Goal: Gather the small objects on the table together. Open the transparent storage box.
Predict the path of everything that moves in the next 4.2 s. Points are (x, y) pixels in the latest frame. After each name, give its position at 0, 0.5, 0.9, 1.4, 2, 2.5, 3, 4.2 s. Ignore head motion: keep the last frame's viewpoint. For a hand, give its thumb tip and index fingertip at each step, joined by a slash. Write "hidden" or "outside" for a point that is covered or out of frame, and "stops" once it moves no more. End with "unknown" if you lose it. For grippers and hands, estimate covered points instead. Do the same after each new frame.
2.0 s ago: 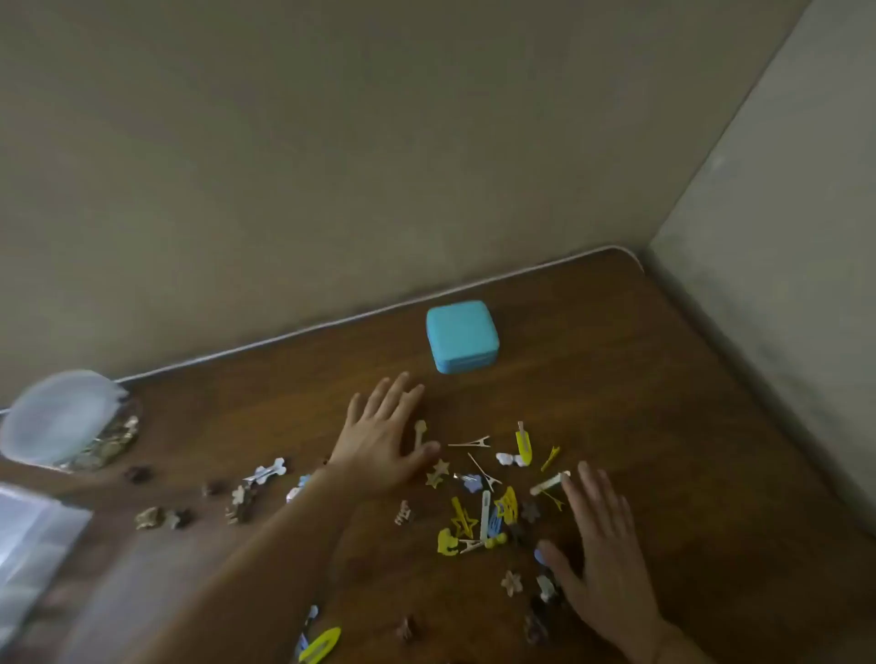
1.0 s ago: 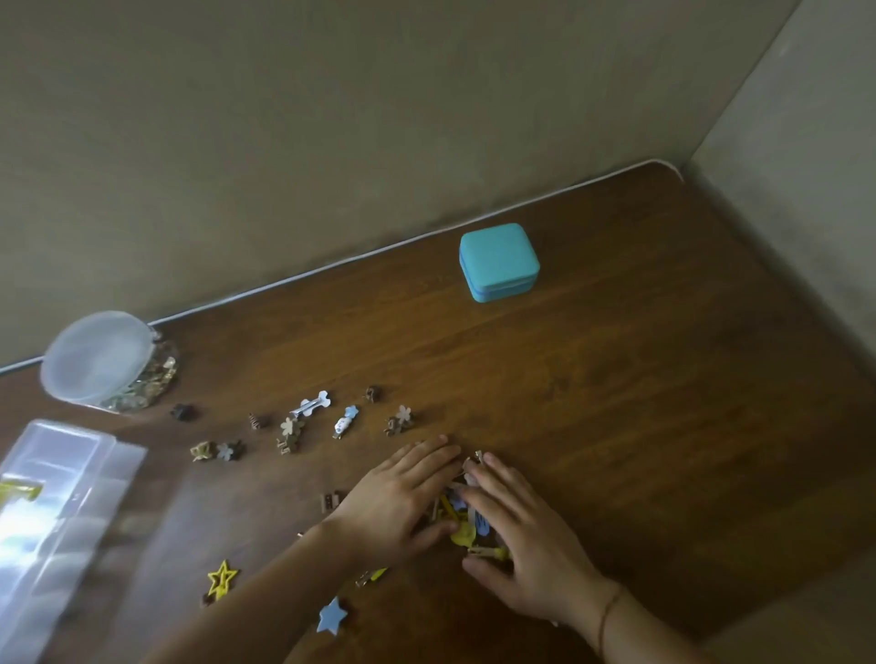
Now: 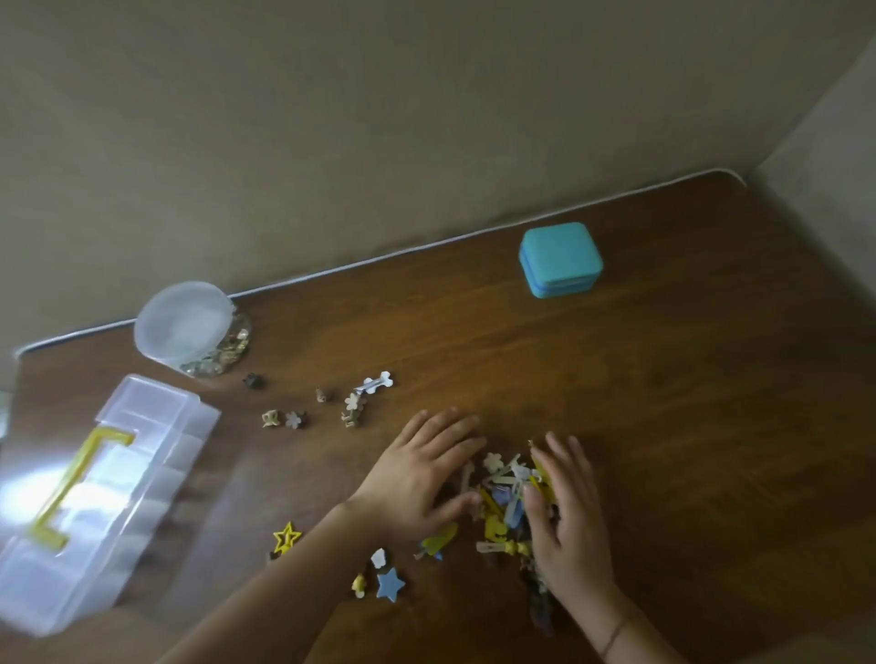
transparent storage box with yellow handle: (99, 496) (99, 496) (99, 496) (99, 496) (99, 496) (99, 496) (99, 496) (137, 466)
pile of assorted hair clips: (495, 509) (465, 514) (459, 517) (430, 517) (431, 526) (477, 512) (479, 550) (456, 569)
pink and yellow hair clip: (359, 585) (359, 585) (359, 585) (359, 585) (350, 557) (406, 587) (465, 620) (465, 620)
blue star hair clip: (390, 585) (390, 585) (390, 585) (390, 585) (390, 585) (437, 602) (471, 648) (471, 648)
large yellow snap hair clip: (438, 539) (428, 578) stops
left hand: (481, 488)/(483, 430) (286, 389)/(265, 360) (369, 478)/(360, 419) (217, 563)/(222, 503) (344, 564)/(320, 484) (468, 534)/(444, 457) (464, 472)/(437, 417) (119, 540)/(38, 497)
right hand: (528, 479)/(528, 445) (340, 433)/(320, 383) (394, 483)/(368, 440) (321, 517)/(315, 465) (500, 504)/(519, 441) (495, 531)/(513, 459) (468, 486)/(465, 425) (220, 469)/(229, 444)

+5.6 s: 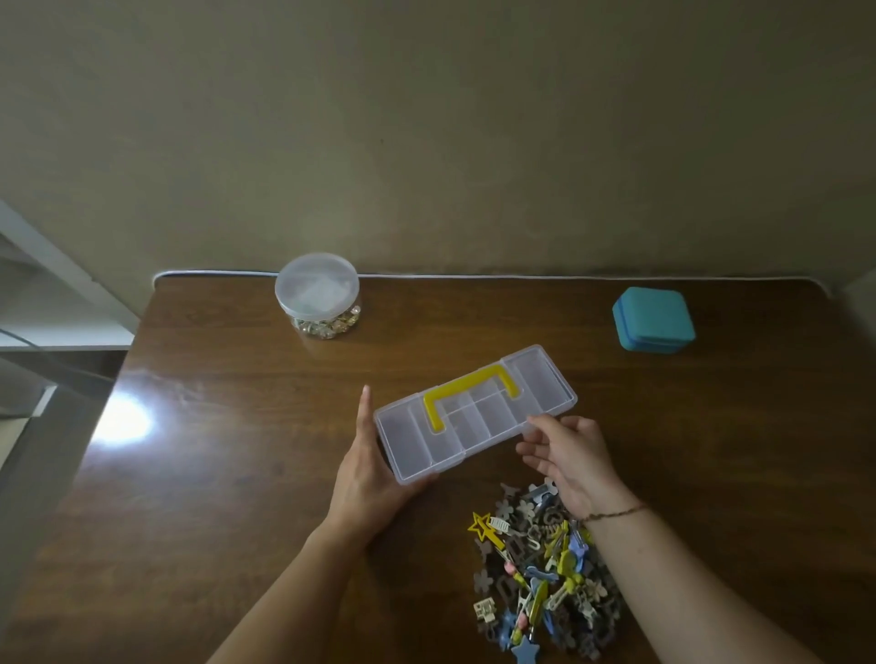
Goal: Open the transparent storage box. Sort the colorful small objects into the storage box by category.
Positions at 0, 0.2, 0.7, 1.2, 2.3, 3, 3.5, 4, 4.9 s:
transparent storage box with yellow handle: (475, 415) (477, 415) (475, 415) (465, 416) (498, 437) (498, 437) (505, 460) (506, 474) (500, 476)
yellow star hair clip: (483, 527) (483, 527) (483, 527) (483, 527) hidden (424, 467) (436, 486) stops
left hand: (446, 476)/(366, 381) (446, 474)/(365, 379) (442, 475)/(369, 386) (437, 477)/(358, 384) (455, 510)/(398, 418) (415, 469)/(405, 412) (440, 495)/(423, 431) (469, 529)/(451, 446) (436, 505)/(435, 440)
right hand: (525, 418)/(545, 414) (528, 420)/(538, 419) (459, 448)/(453, 454) (461, 404)/(460, 400) (496, 564)/(470, 536) (429, 453)/(412, 440) (507, 555)/(500, 537) (525, 539)/(523, 530) (501, 583)/(499, 588)

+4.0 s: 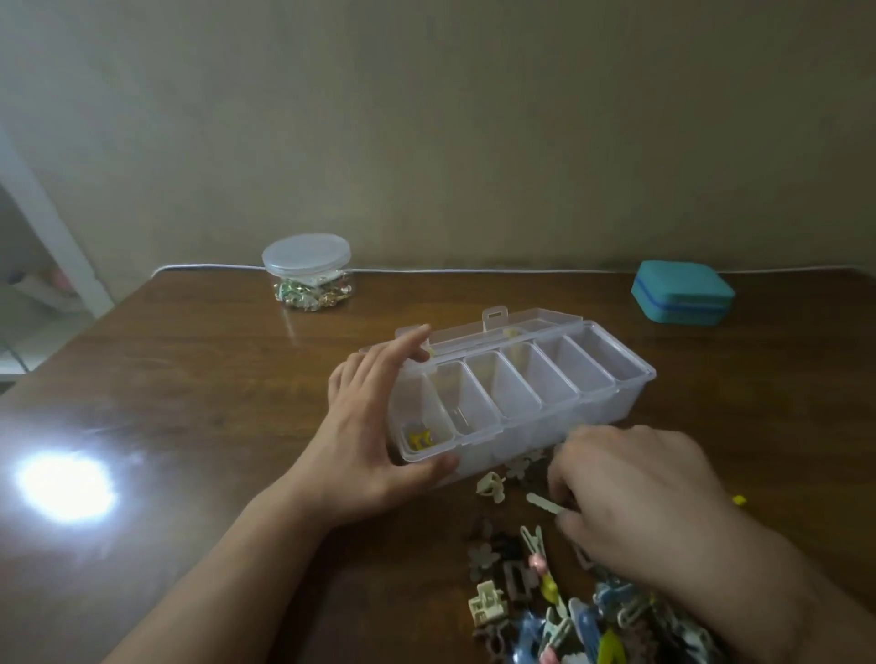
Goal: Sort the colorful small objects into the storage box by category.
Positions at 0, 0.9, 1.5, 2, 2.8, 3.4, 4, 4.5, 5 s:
pink and yellow hair clip: (541, 567) (541, 567) (541, 567) (534, 538) (411, 439) (411, 439) (411, 439) hidden hidden
pink and yellow hair clip: (550, 653) (550, 653) (550, 653) (550, 653) (550, 653) outside (416, 429) stops
blue hair clip with small stars: (527, 638) (527, 638) (527, 638) (527, 638) (527, 638) (527, 638) (527, 638) (498, 639) (439, 393)
left hand: (457, 451)/(431, 326) (406, 396)/(410, 320) (430, 417)/(440, 338) (419, 430)/(434, 334) (399, 413)/(417, 321) (404, 414)/(419, 323) (395, 390)/(401, 308) (394, 399)/(408, 313) (396, 391)/(411, 314)
right hand: (548, 487)/(543, 481) (501, 484)/(497, 484) (528, 636)/(510, 606) (516, 564)/(495, 511) (474, 616)/(431, 584) outside/(477, 622) (417, 430)/(425, 405) outside/(437, 619) (443, 444)/(422, 377)

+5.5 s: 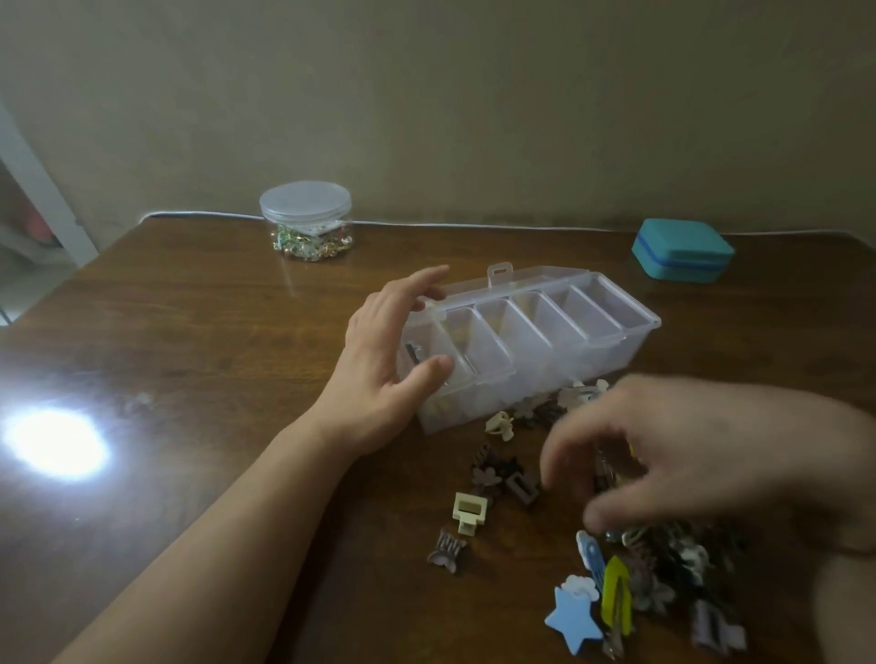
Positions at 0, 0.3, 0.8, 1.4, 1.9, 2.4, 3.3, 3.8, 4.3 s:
blue snap hair clip: (591, 556) (582, 563) (475, 353) (469, 366) (469, 366) (469, 366) hidden hidden hidden
blue star hair clip: (574, 619) (574, 619) (574, 619) (554, 599) (534, 452) hidden hidden hidden hidden
white cloud hair clip: (579, 589) (579, 589) (579, 589) (540, 585) (502, 523) (502, 523) (492, 347) hidden hidden
left hand: (447, 349)/(446, 273) (465, 362)/(457, 290) (466, 368)/(452, 282) stops
right hand: (565, 520)/(529, 486) (564, 562)/(533, 529) (493, 363)/(490, 345) (527, 615)/(504, 576) (516, 475)/(497, 442) (505, 368)/(502, 361) (491, 353)/(482, 339) unknown

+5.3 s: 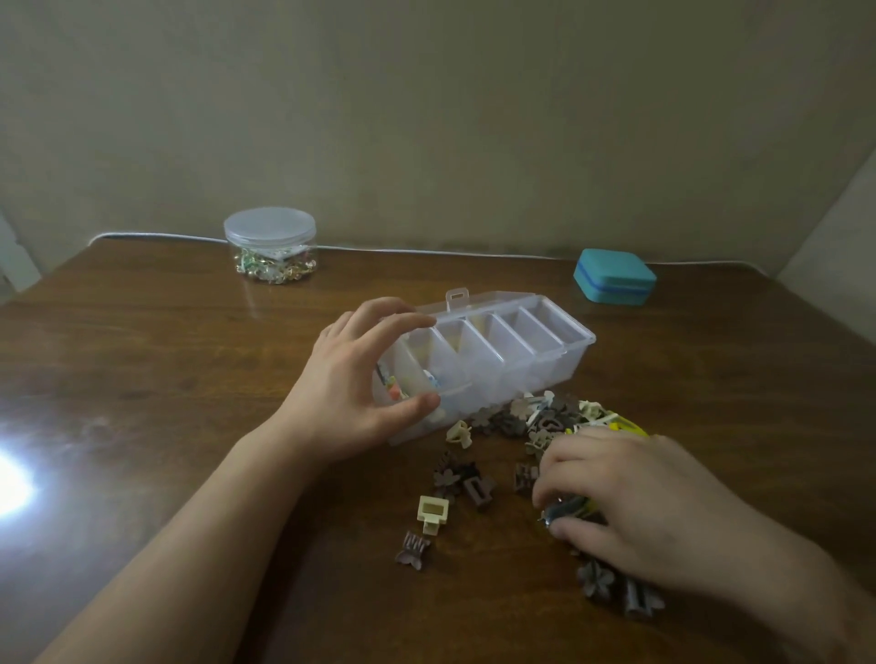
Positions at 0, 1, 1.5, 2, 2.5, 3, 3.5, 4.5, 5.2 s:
small yellow hair clip: hidden (558, 478) (546, 467) (466, 350) hidden hidden hidden hidden hidden
dark metal hair clip: hidden hidden hidden (531, 475) (536, 476) (541, 476) (426, 366) (413, 371) (413, 371)
cream hair clip with yellow tip: hidden hidden hidden (554, 456) (554, 456) (554, 456) (554, 456) (565, 458) (528, 367)
left hand: (440, 388)/(434, 319) (427, 390)/(423, 288) (429, 388)/(424, 291) (429, 391)/(423, 286) (429, 391)/(425, 287) (430, 391)/(423, 289) (430, 390)/(424, 288) (431, 392)/(428, 293) (440, 389)/(441, 312)
right hand: (540, 529)/(532, 506) (547, 485)/(527, 449) (537, 468)/(515, 434) (475, 341)/(469, 325) (503, 495)/(508, 446) (519, 488)/(512, 441) (448, 347)/(448, 345) (543, 459)/(526, 422) (550, 363)/(545, 353)

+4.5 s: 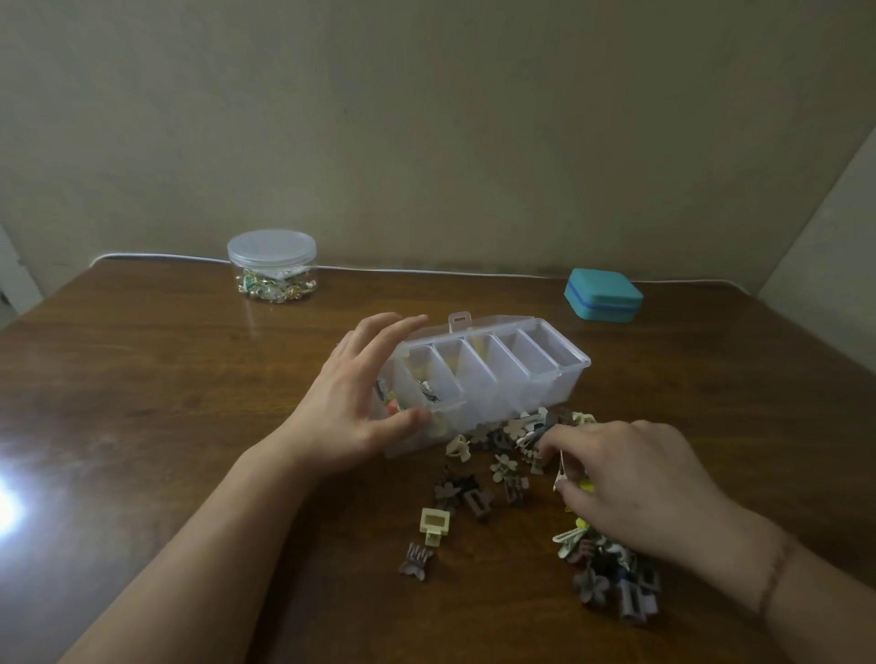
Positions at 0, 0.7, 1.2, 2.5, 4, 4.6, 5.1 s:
cream hair clip with yellow tip: (561, 472) (526, 386) hidden hidden hidden hidden hidden
small white hair clip: hidden hidden hidden hidden hidden (526, 444) (488, 343)
left hand: (434, 410)/(429, 316) (442, 407)/(442, 334) stops
right hand: (540, 474)/(524, 439) (545, 382)/(540, 373) (537, 439)/(533, 430) (568, 426)/(563, 423) (527, 431)/(514, 421) (534, 441)/(509, 431) (479, 340)/(479, 335)

